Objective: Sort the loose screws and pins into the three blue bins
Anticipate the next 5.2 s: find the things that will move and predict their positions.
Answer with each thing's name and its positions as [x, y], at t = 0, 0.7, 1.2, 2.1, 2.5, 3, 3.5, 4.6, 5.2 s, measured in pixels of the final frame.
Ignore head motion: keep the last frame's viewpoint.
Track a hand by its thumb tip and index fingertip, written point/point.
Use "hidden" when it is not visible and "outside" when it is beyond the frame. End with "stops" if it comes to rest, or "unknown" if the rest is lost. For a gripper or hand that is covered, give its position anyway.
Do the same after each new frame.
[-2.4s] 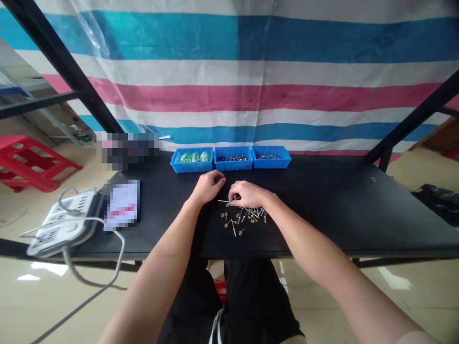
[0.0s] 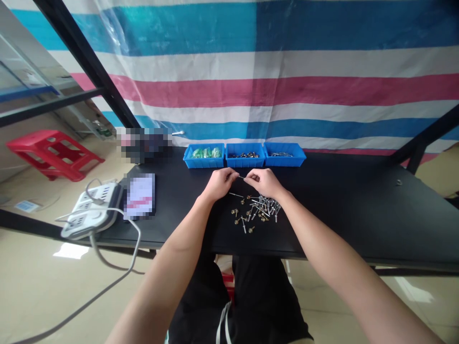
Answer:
silver pin: [242, 178] [254, 166] [275, 154] hidden hidden hidden hidden hidden hidden
silver pin: [236, 195] [236, 195] [236, 195] [236, 197] [243, 180] [242, 176] [245, 167] hidden hidden
left hand: [238, 174]/[237, 180] [237, 170]/[234, 177] [237, 172]/[235, 176] [235, 172]/[234, 176] [240, 176]/[238, 181] [238, 173]/[235, 180] [234, 166]/[232, 177] [234, 172]/[232, 170] [234, 174]/[233, 172]
right hand: [245, 180]/[247, 183] [260, 165]/[261, 170] [278, 150]/[276, 150] [241, 195]/[241, 200] [242, 182]/[242, 184] [242, 176]/[244, 183] [247, 169]/[250, 175] [252, 178]/[250, 178] [242, 202]/[239, 201]

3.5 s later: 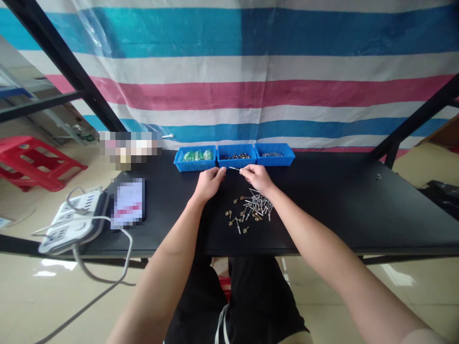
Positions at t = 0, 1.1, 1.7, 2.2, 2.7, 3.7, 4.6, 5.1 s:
short brass screw: [235, 201] [235, 201] [235, 201] [233, 180] [233, 179] hidden hidden hidden
left hand: [226, 168]/[224, 179] [227, 174]/[225, 172] [227, 176]/[226, 174] [231, 179]/[231, 177] [233, 181]/[233, 183] [229, 176]/[226, 171] stops
right hand: [239, 170]/[243, 176] [244, 179]/[243, 180] [235, 203]/[233, 202] [233, 185]/[232, 185] [234, 182]/[230, 180] [234, 187]/[225, 174] [240, 178]/[241, 156] [240, 179]/[239, 158]

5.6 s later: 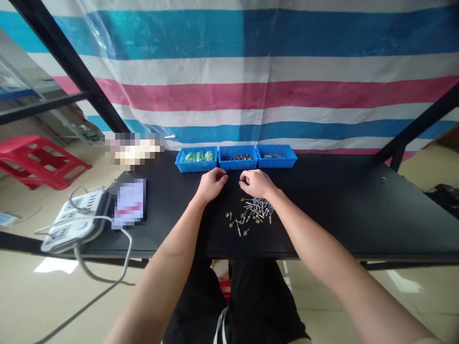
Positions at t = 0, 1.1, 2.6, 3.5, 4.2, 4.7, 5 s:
silver pin: hidden [253, 191] [237, 178] [269, 152] hidden hidden hidden
left hand: [227, 177]/[226, 175] [228, 179]/[227, 178] [234, 179]/[231, 189] [229, 171]/[224, 185] [229, 176]/[227, 175] stops
right hand: [241, 183]/[241, 182] [256, 195]/[258, 195] [241, 176]/[239, 179] [268, 153]/[268, 159] [247, 179]/[245, 178] [242, 202]/[238, 199] [238, 196]/[238, 197]

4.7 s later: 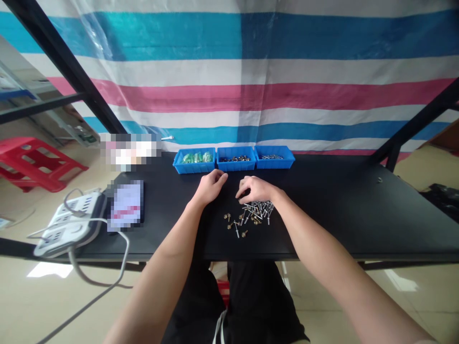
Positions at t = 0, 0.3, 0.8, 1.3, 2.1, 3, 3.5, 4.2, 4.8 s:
short brass screw: [239, 200] [237, 196] [236, 181] [233, 180] hidden hidden hidden hidden hidden
pile of loose screws and pins: [252, 212] [252, 212] [252, 212] [252, 212] [252, 212] [252, 212] [252, 212] [252, 211] [239, 217]
left hand: [227, 175]/[225, 178] [228, 177]/[225, 178] [233, 185]/[235, 179] [234, 183]/[233, 183] [225, 176]/[222, 170] [226, 179]/[225, 176] [225, 180]/[225, 177] stops
right hand: [240, 203]/[236, 201] [237, 198]/[236, 198] [235, 183]/[233, 174] [234, 182]/[232, 177] [241, 179]/[234, 165] [248, 171]/[245, 164] [248, 182]/[248, 185] [264, 229]/[257, 185] [228, 231]/[242, 190]

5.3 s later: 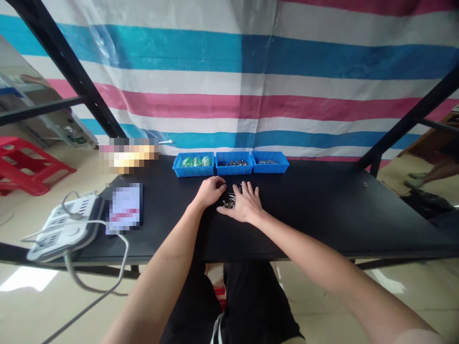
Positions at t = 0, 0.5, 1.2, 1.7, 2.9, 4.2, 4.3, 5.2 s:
pile of loose screws and pins: [230, 201] [241, 200] stops
silver pin: hidden hidden [241, 176] [234, 180] [254, 161] hidden hidden hidden
silver pin: hidden hidden hidden hidden hidden [237, 188] [236, 189] [231, 179]
left hand: [225, 186]/[226, 184] [224, 185]/[226, 184] [226, 184]/[228, 183] [234, 184]/[234, 183] [226, 174]/[223, 184] [225, 183]/[226, 184] [225, 183]/[226, 185] [231, 181]/[233, 181]
right hand: [219, 210]/[235, 186] [246, 179]/[245, 182] [243, 177]/[242, 180] [233, 177]/[234, 179] [256, 161]/[258, 168] [237, 186]/[241, 191] [237, 187]/[241, 192] [231, 180]/[233, 179]

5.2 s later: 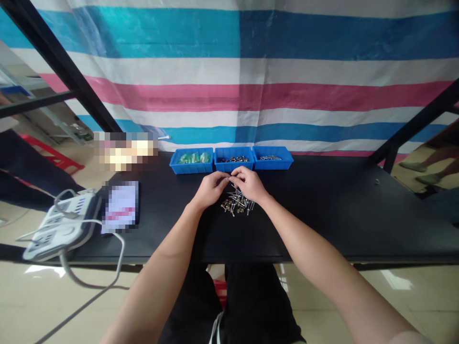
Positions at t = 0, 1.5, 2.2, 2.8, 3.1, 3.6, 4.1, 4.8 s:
silver pin: hidden hidden hidden [240, 183] [232, 178] [230, 179] [259, 155] hidden
left hand: [230, 179]/[232, 178] [224, 174]/[220, 173] [221, 178]/[221, 169] [221, 179]/[223, 172] [228, 180]/[229, 173] [224, 177]/[225, 178] [225, 174]/[222, 167] [224, 176]/[220, 166]
right hand: [229, 178]/[232, 177] [282, 151]/[283, 148] [247, 169]/[246, 170] [239, 182]/[241, 185] [236, 177]/[236, 181] [234, 181]/[235, 184] [260, 156]/[262, 163] [292, 152]/[284, 151]

